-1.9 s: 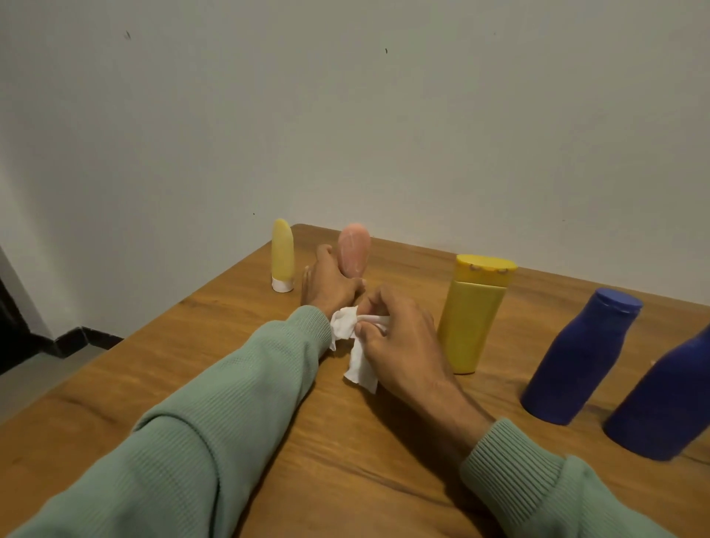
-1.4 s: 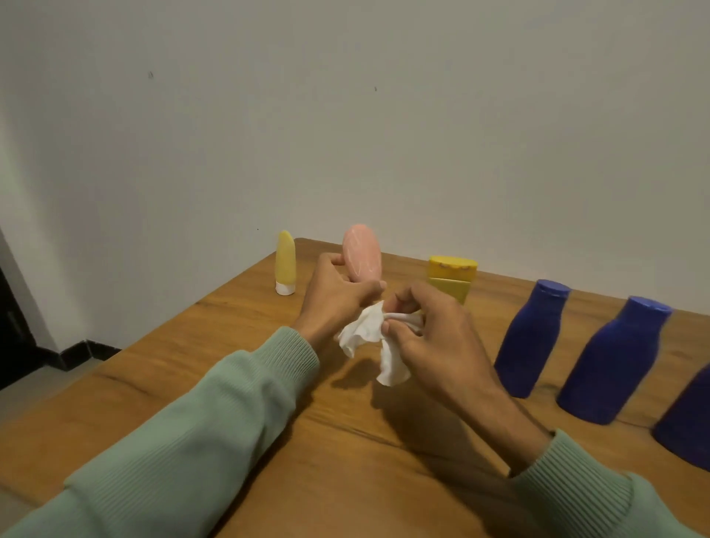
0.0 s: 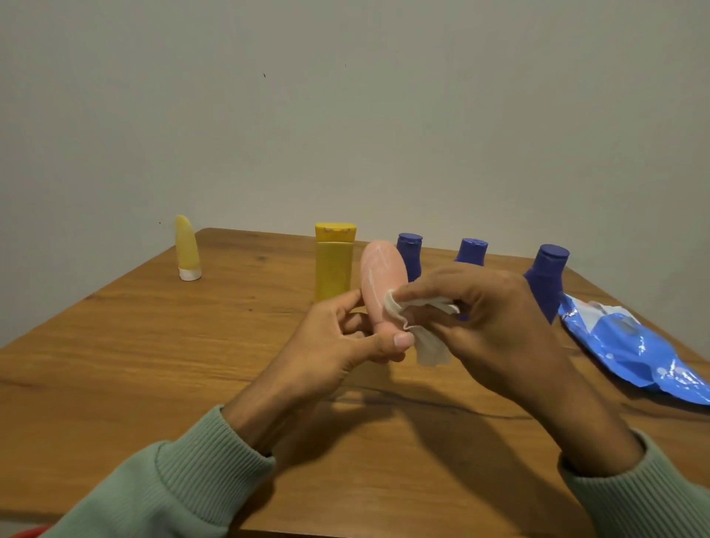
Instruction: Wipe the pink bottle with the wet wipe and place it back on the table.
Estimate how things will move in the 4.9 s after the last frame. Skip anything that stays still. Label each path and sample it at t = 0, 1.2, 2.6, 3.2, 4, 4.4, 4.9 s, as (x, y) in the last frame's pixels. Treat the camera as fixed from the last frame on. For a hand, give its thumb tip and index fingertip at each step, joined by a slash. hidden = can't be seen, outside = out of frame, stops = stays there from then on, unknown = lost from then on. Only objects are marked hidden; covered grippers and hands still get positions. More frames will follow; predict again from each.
pink bottle: (385, 294) (405, 319) (389, 303) (401, 319) (400, 317) (397, 301) (389, 296)
white wet wipe: (422, 323) (425, 308) (418, 318) (438, 295) (411, 314) (413, 319) (420, 325)
left hand: (410, 345)/(402, 299) (423, 372)/(420, 321) (399, 342)/(406, 303) (419, 365)/(416, 313) (412, 361)/(409, 315) (416, 345)/(410, 303) (402, 326)/(403, 298)
right hand: (410, 317)/(395, 286) (419, 305)/(407, 270) (411, 305)/(400, 274) (429, 283)/(422, 248) (406, 320)/(392, 283) stops

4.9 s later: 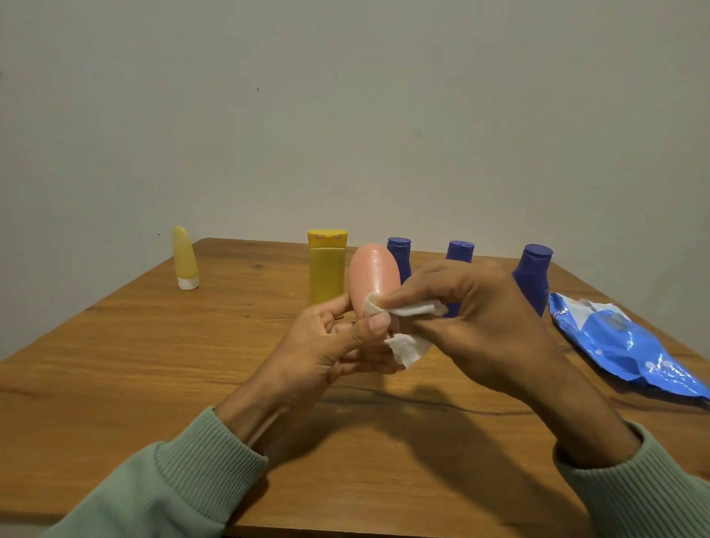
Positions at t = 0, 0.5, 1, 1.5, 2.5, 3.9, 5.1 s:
pink bottle: (375, 297) (375, 299) (388, 314) (398, 330) (390, 311) (387, 305) (384, 301)
white wet wipe: (403, 324) (408, 318) (404, 317) (413, 299) (410, 341) (411, 300) (422, 288)
left hand: (386, 325)/(389, 300) (383, 322)/(402, 305) (406, 357)/(405, 317) (417, 377)/(406, 317) (406, 354)/(402, 311) (405, 345)/(400, 303) (397, 333)/(403, 302)
right hand: (388, 317)/(374, 288) (394, 307)/(384, 280) (392, 314)/(376, 286) (408, 296)/(392, 263) (395, 341)/(371, 320) (408, 298)/(392, 267) (415, 275)/(407, 251)

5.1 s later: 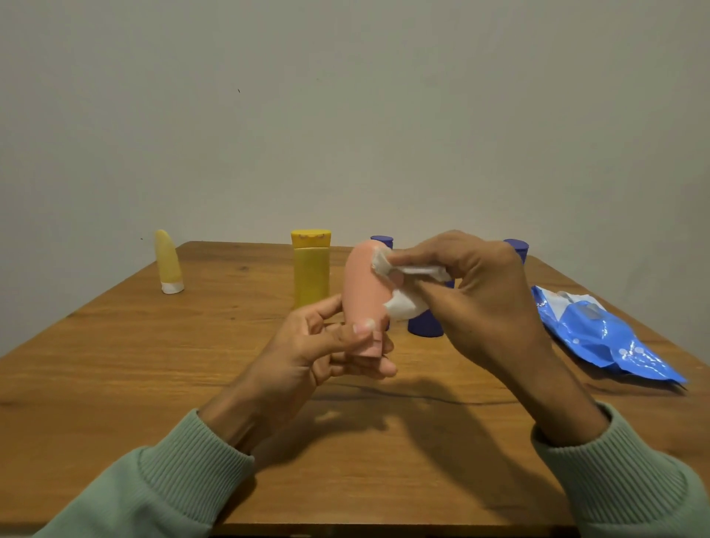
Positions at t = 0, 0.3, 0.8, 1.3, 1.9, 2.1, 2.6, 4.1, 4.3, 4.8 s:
pink bottle: (366, 298) (377, 315) (383, 325) (373, 313) (346, 279) (350, 278) (349, 281) (373, 305) (366, 301) (373, 309)
white wet wipe: (402, 284) (409, 280) (414, 276) (398, 281) (385, 304) (385, 300) (400, 300) (387, 306) (377, 321) (386, 317)
left hand: (378, 329)/(385, 298) (386, 352)/(390, 308) (393, 362)/(395, 311) (382, 348)/(387, 301) (343, 295)/(357, 287) (357, 297)/(375, 285) (365, 306)/(372, 283) (392, 355)/(391, 309) (383, 344)/(387, 315) (390, 355)/(398, 323)
right hand: (395, 272)/(386, 249) (401, 272)/(396, 245) (412, 268)/(407, 240) (399, 276)/(394, 247) (377, 289)/(372, 262) (375, 290)/(370, 261) (386, 288)/(380, 263) (382, 298)/(367, 272) (369, 320)/(349, 298) (377, 312)/(359, 285)

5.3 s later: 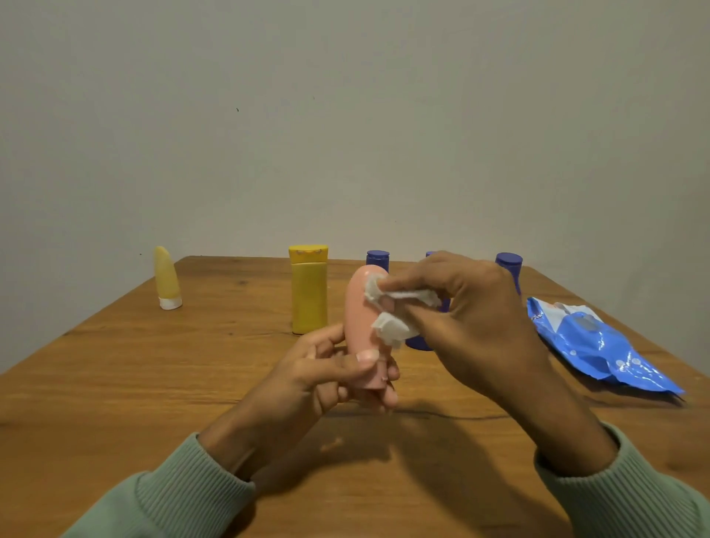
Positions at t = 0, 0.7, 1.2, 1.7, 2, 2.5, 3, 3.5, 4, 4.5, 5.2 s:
pink bottle: (367, 326) (355, 311) (357, 312) (364, 314) (371, 316) (365, 323) (372, 326) (369, 329) (362, 318) (360, 322) (379, 338)
white wet wipe: (392, 310) (388, 343) (387, 341) (386, 359) (394, 345) (384, 328) (381, 331) (377, 338) (381, 330) (378, 334) (407, 293)
left hand: (381, 358)/(395, 338) (367, 341)/(392, 322) (360, 330)/(388, 316) (369, 330)/(391, 330) (385, 340)/(399, 337) (373, 343)/(392, 338) (381, 356)/(397, 343) (381, 358)/(393, 335) (366, 340)/(388, 322) (377, 348)/(380, 317) (390, 366)/(394, 329)
right hand: (387, 300)/(377, 274) (373, 329)/(359, 306) (374, 327)/(363, 304) (365, 342)/(352, 318) (376, 328)/(365, 308) (382, 329)/(356, 293) (379, 322)/(361, 298) (373, 335)/(353, 313) (379, 321)/(359, 296) (376, 321)/(366, 295) (410, 284)/(399, 261)

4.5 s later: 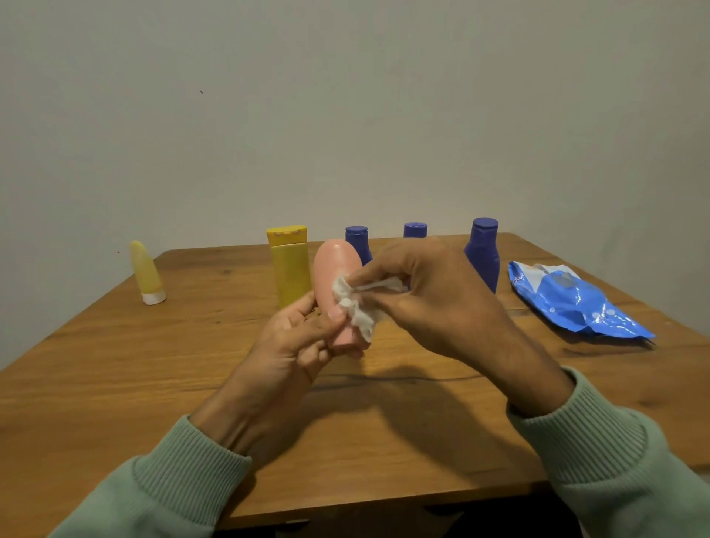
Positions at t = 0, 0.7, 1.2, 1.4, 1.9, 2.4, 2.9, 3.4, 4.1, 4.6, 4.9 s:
pink bottle: (339, 295) (358, 308) (348, 296) (333, 281) (368, 315) (365, 316) (343, 289) (316, 283) (315, 296) (312, 298) (304, 297)
white wet wipe: (357, 305) (383, 263) (363, 324) (369, 321) (388, 256) (386, 264) (365, 258) (367, 288) (335, 352) (366, 304) (335, 332)
left hand: (358, 318)/(360, 290) (368, 333)/(374, 300) (354, 311)/(361, 288) (334, 299)/(344, 285) (377, 342)/(372, 299) (371, 340)/(371, 296) (345, 302)/(359, 269) (317, 290)/(339, 273) (336, 315)/(326, 283) (326, 297)/(324, 282) (319, 298)/(332, 297)
right hand: (354, 292)/(343, 268) (385, 254)/(373, 232) (353, 318)/(333, 299) (357, 314)/(343, 295) (387, 245)/(380, 221) (390, 251)/(373, 226) (369, 247)/(364, 221) (367, 275)/(350, 253) (316, 345)/(313, 322) (354, 288)/(352, 272) (327, 336)/(308, 314)

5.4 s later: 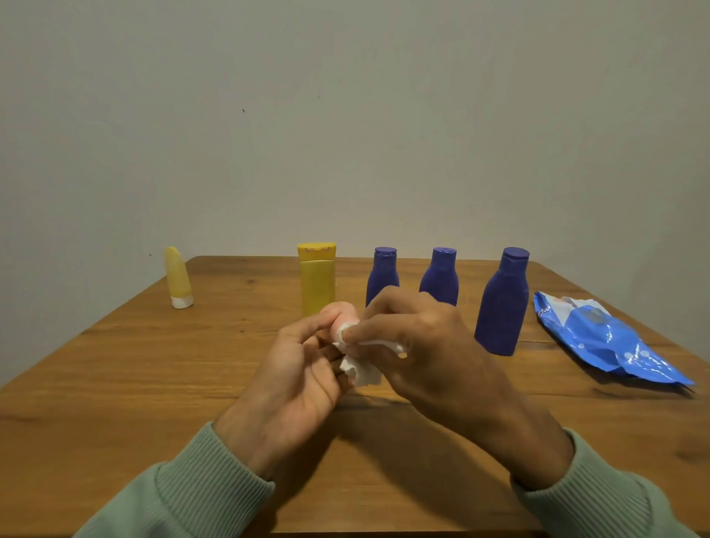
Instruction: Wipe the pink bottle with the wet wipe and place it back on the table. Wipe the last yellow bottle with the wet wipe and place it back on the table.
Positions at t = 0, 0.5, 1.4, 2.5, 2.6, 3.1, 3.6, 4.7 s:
pink bottle: (339, 322) (335, 317) (340, 305) (259, 288) (256, 288) (250, 295) stops
white wet wipe: (359, 357) (359, 344) (392, 357) (285, 342) (279, 337) (273, 326) (271, 330) (251, 336)
left hand: (342, 313)/(362, 313) (340, 310)/(358, 308) (340, 306)/(362, 307) (272, 298)/(257, 262) (269, 298)/(256, 262) (260, 307)/(248, 279) (259, 309)/(246, 280) (254, 318)/(238, 293)
right hand: (356, 364)/(348, 340) (356, 352)/(355, 329) (378, 332)/(364, 316) (277, 325)/(270, 316) (273, 321)/(266, 313) (272, 309)/(268, 302) (272, 314)/(268, 304) (248, 320)/(246, 307)

